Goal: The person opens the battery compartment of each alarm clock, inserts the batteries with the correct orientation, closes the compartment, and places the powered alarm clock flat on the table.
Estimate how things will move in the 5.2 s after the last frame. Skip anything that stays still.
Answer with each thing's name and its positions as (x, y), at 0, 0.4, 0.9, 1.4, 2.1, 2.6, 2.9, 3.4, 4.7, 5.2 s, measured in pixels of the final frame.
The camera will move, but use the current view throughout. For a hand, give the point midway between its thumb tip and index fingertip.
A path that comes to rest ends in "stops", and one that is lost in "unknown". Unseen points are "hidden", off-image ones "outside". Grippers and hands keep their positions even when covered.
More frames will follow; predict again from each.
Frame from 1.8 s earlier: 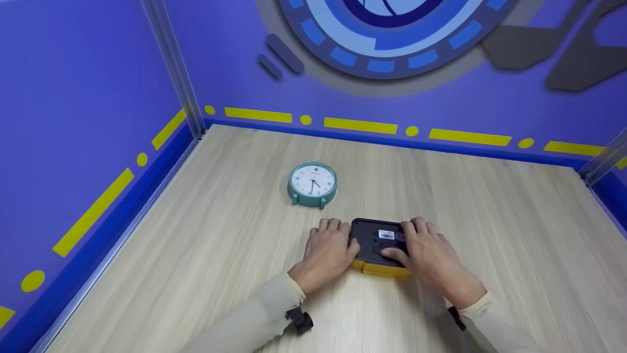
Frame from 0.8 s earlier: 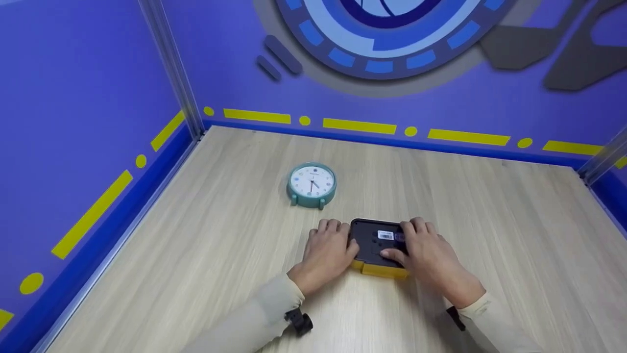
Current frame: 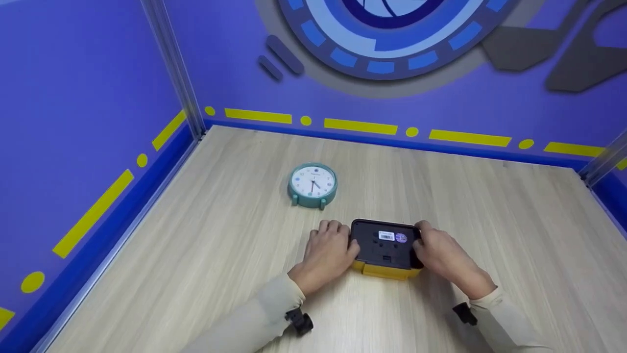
yellow rectangular alarm clock: (385, 248) (385, 247) (386, 243) (385, 242) (386, 237) (388, 238) (389, 239) (387, 237) (397, 238) (398, 240)
left hand: (354, 241) (354, 240) (358, 242) (363, 238) (372, 226) (377, 229) (376, 230) (377, 232) (371, 251) (370, 251)
right hand: (420, 239) (420, 237) (418, 238) (402, 233) (400, 228) (403, 221) (402, 224) (404, 222) (423, 230) (425, 232)

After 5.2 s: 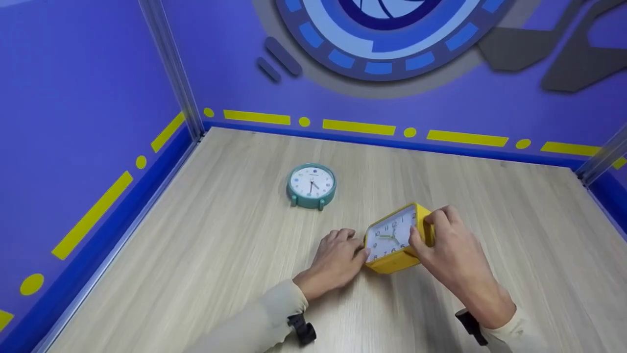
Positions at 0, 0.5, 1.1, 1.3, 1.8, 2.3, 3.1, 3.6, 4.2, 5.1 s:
left hand: (368, 251) (368, 252) (366, 252) (365, 254) (365, 251) (364, 245) (361, 241) (360, 246) (360, 247) (363, 229)
right hand: (423, 231) (431, 234) (435, 237) (436, 238) (437, 240) (435, 247) (431, 256) (433, 258) (431, 257) (430, 237)

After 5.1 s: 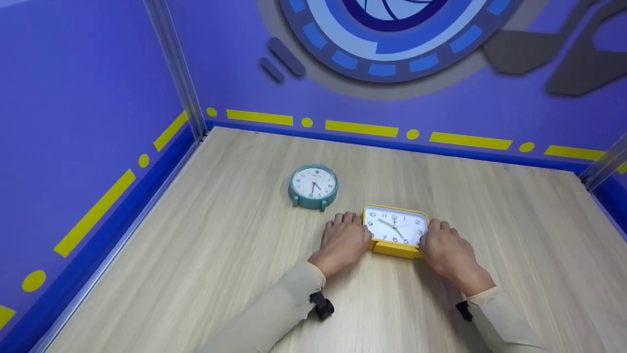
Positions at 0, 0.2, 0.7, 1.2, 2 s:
yellow rectangular alarm clock: (395, 230) (395, 226) (397, 216) (397, 210) (399, 202)
left hand: (364, 230) (365, 226) (368, 219) (371, 213) (373, 205)
right hand: (432, 240) (432, 236) (433, 224) (433, 215) (434, 206)

